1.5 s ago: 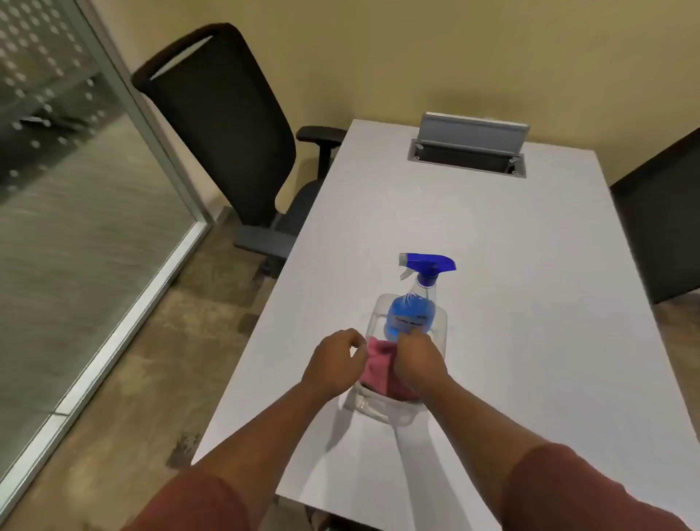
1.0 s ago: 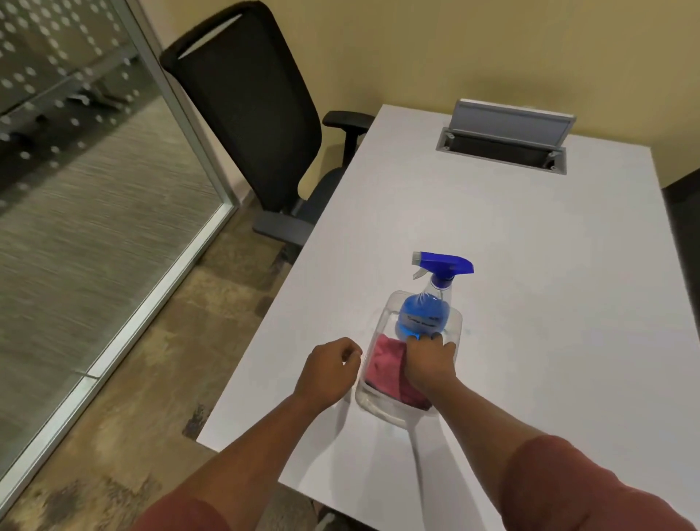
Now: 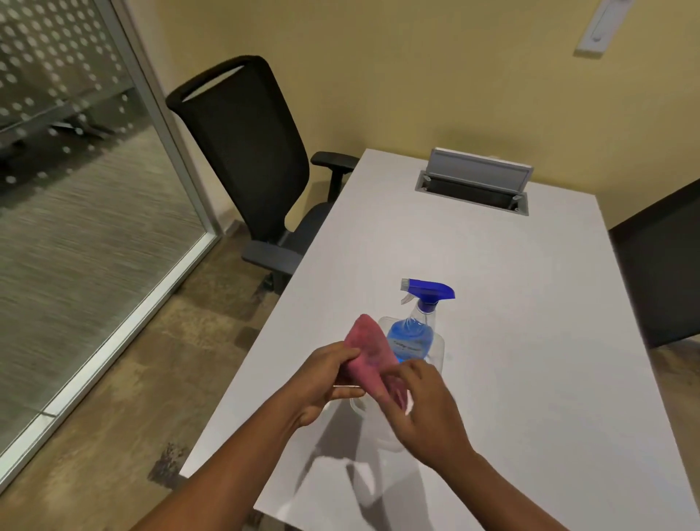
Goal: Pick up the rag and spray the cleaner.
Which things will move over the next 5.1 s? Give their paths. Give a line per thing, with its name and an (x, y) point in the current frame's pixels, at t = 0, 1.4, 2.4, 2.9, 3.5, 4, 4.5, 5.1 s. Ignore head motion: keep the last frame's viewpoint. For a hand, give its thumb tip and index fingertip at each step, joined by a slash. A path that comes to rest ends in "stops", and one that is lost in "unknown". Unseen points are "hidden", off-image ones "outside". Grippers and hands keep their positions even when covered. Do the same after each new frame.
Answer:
pink cleaning rag with gray trim: (373, 359) (372, 345) (369, 362) (361, 362) (345, 342) (344, 324) (341, 318) (336, 318)
blue spray bottle: (415, 326) (415, 326) (415, 326) (417, 329) (421, 330) (405, 378) (409, 388) (433, 399)
left hand: (356, 351)/(369, 352) (349, 325)/(360, 328) (341, 333)/(361, 330) (334, 327)/(362, 329) (317, 307)/(345, 311) (311, 286)/(341, 292) (308, 282)/(340, 287) (303, 282)/(335, 285)
right hand: (377, 389)/(382, 381) (409, 336)/(388, 334) (427, 375)/(421, 379) (409, 312)/(420, 308) (407, 285)/(408, 286) (399, 323)/(388, 313) (380, 331)/(379, 325) (407, 334)/(406, 327)

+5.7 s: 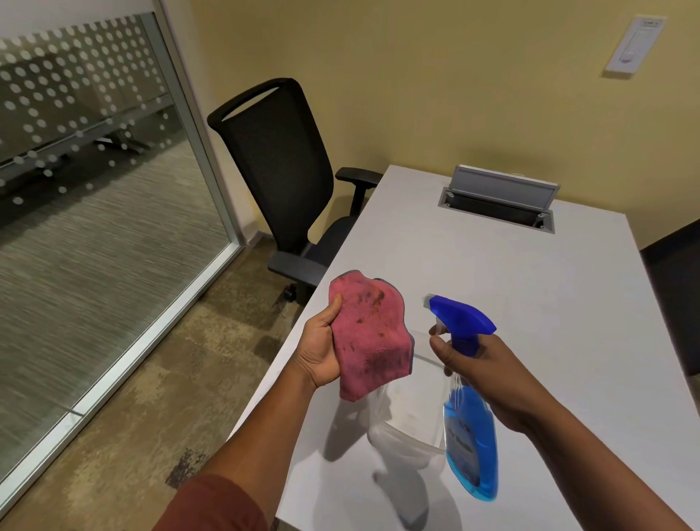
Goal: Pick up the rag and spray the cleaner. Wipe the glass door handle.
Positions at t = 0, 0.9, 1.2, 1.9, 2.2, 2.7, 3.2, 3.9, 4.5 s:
pink cleaning rag with gray trim: (370, 333) (367, 333) (369, 335) (361, 339) (358, 345) (357, 355) (359, 365) (371, 370) (384, 408)
blue spray bottle: (468, 408) (463, 432) (446, 412) (464, 391) (453, 353) (438, 341) (436, 347) stops
left hand: (340, 297)/(370, 300) (338, 296)/(365, 301) (349, 298)/(371, 306) (336, 302)/(362, 307) (332, 305)/(360, 312) (332, 317)/(360, 322) (335, 327)/(363, 332) (342, 328)/(369, 333) (359, 365)/(384, 365)
right hand: (430, 337)/(430, 335) (416, 360)/(418, 364) (406, 337)/(405, 341) (444, 328)/(447, 327) (441, 321)/(448, 314) (439, 334)/(437, 320) (443, 334)/(439, 321) (468, 340)/(476, 325) (409, 372)/(400, 389)

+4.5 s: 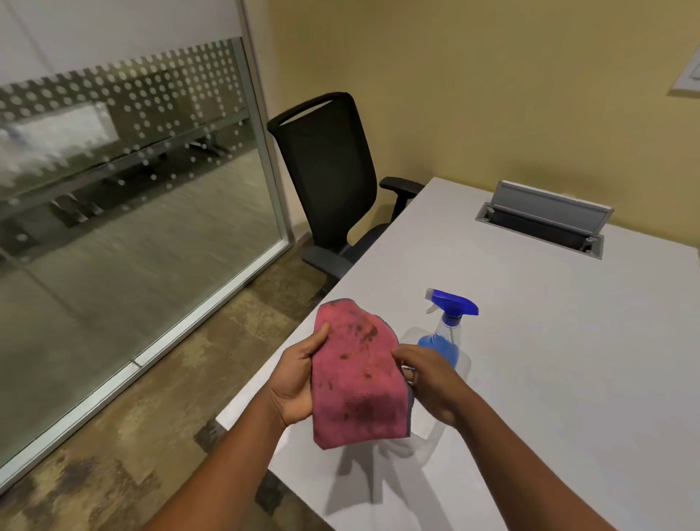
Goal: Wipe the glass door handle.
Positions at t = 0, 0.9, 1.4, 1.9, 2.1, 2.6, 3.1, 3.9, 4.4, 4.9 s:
pink cleaning rag with gray trim: (359, 374) (229, 513) outside outside outside hidden hidden hidden hidden hidden
left hand: (339, 328)/(365, 338) (188, 460)/(210, 452) outside outside unknown
right hand: (390, 350)/(380, 365) (235, 460)/(230, 456) outside outside outside unknown

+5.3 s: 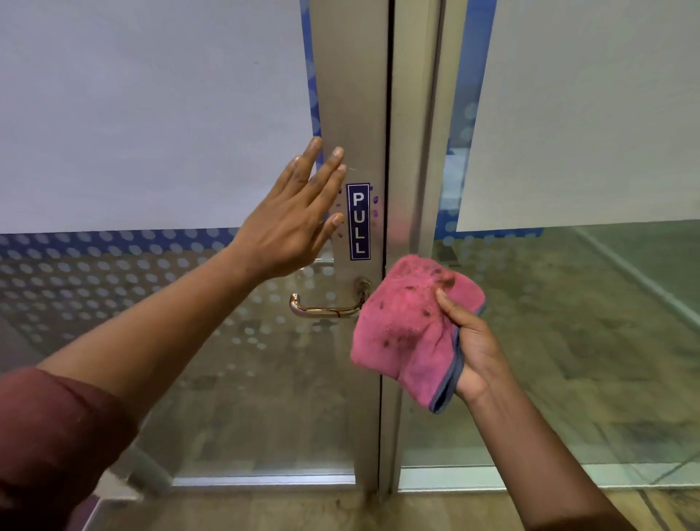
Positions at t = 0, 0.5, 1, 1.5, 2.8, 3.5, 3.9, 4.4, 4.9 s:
pink cleaning rag with gray trim: (413, 328) (384, 301) (352, 288) (360, 264) (348, 230) (352, 229) (359, 222) (356, 223) (365, 238)
left hand: (339, 210)/(335, 160) (309, 184)/(320, 127) (300, 175)/(324, 120) (295, 181)/(324, 129) stops
right hand: (428, 295)/(409, 289) (387, 266)/(395, 268) (371, 252)/(376, 249) (375, 225)/(376, 220) (349, 226)/(350, 208) (347, 224)/(355, 218) (368, 223)/(371, 195) (363, 222)/(366, 203) (372, 235)/(377, 214)

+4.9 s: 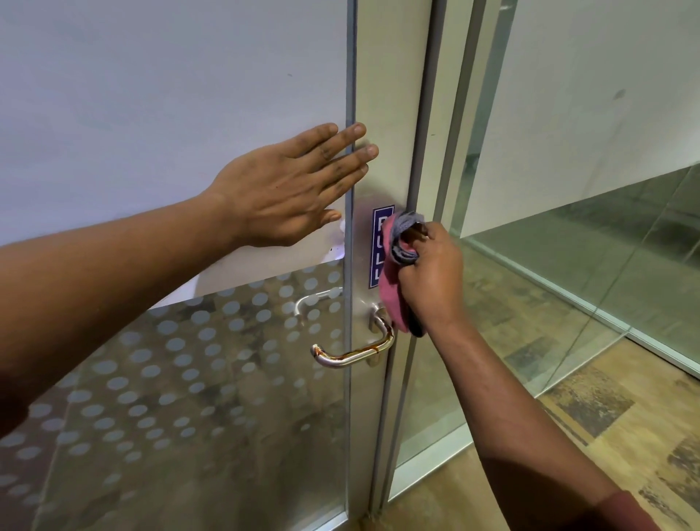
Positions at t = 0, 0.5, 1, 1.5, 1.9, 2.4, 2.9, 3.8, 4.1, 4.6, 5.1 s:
pink cleaning rag with gray trim: (398, 263) (387, 291) (377, 293) (394, 263) (383, 300) (386, 299) (386, 297) (395, 327) (405, 339) (406, 350) (404, 355)
right hand: (408, 258)/(405, 236) (398, 278)/(398, 266) (389, 287)/(384, 271) (406, 263)/(402, 252) (385, 301)/(383, 289) (385, 304)/(385, 288) (390, 296)/(383, 283) (400, 329)/(378, 318) (405, 329)/(380, 325) (403, 328)/(382, 333) (406, 333)/(383, 343)

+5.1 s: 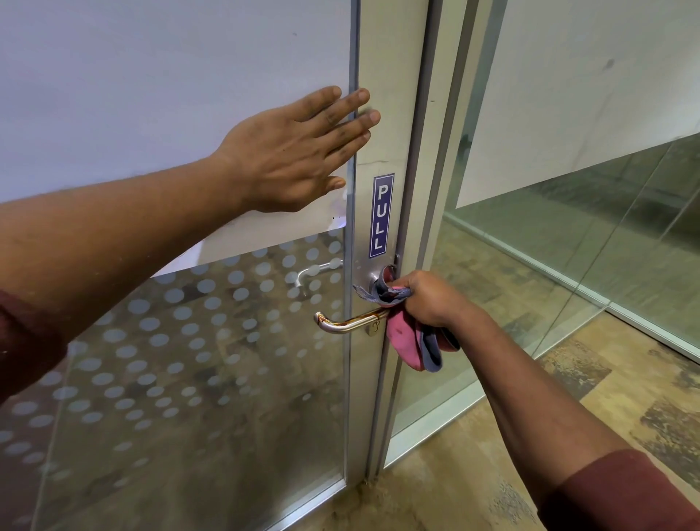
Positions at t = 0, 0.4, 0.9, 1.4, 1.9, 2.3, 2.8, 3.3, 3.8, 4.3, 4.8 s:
pink cleaning rag with gray trim: (405, 320) (399, 332) (388, 342) (367, 352) (406, 327) (381, 344) (353, 357) (369, 326) (320, 318) (316, 329) (325, 341)
right hand: (406, 300)/(385, 309) (401, 313)/(380, 308) (396, 324)/(378, 310) (375, 332)/(361, 315) (405, 311)/(390, 315) (381, 330)/(368, 330) (355, 335)/(347, 338) (358, 313)/(339, 314) (325, 321)/(324, 321) (339, 329)/(311, 331) (355, 328)/(326, 329)

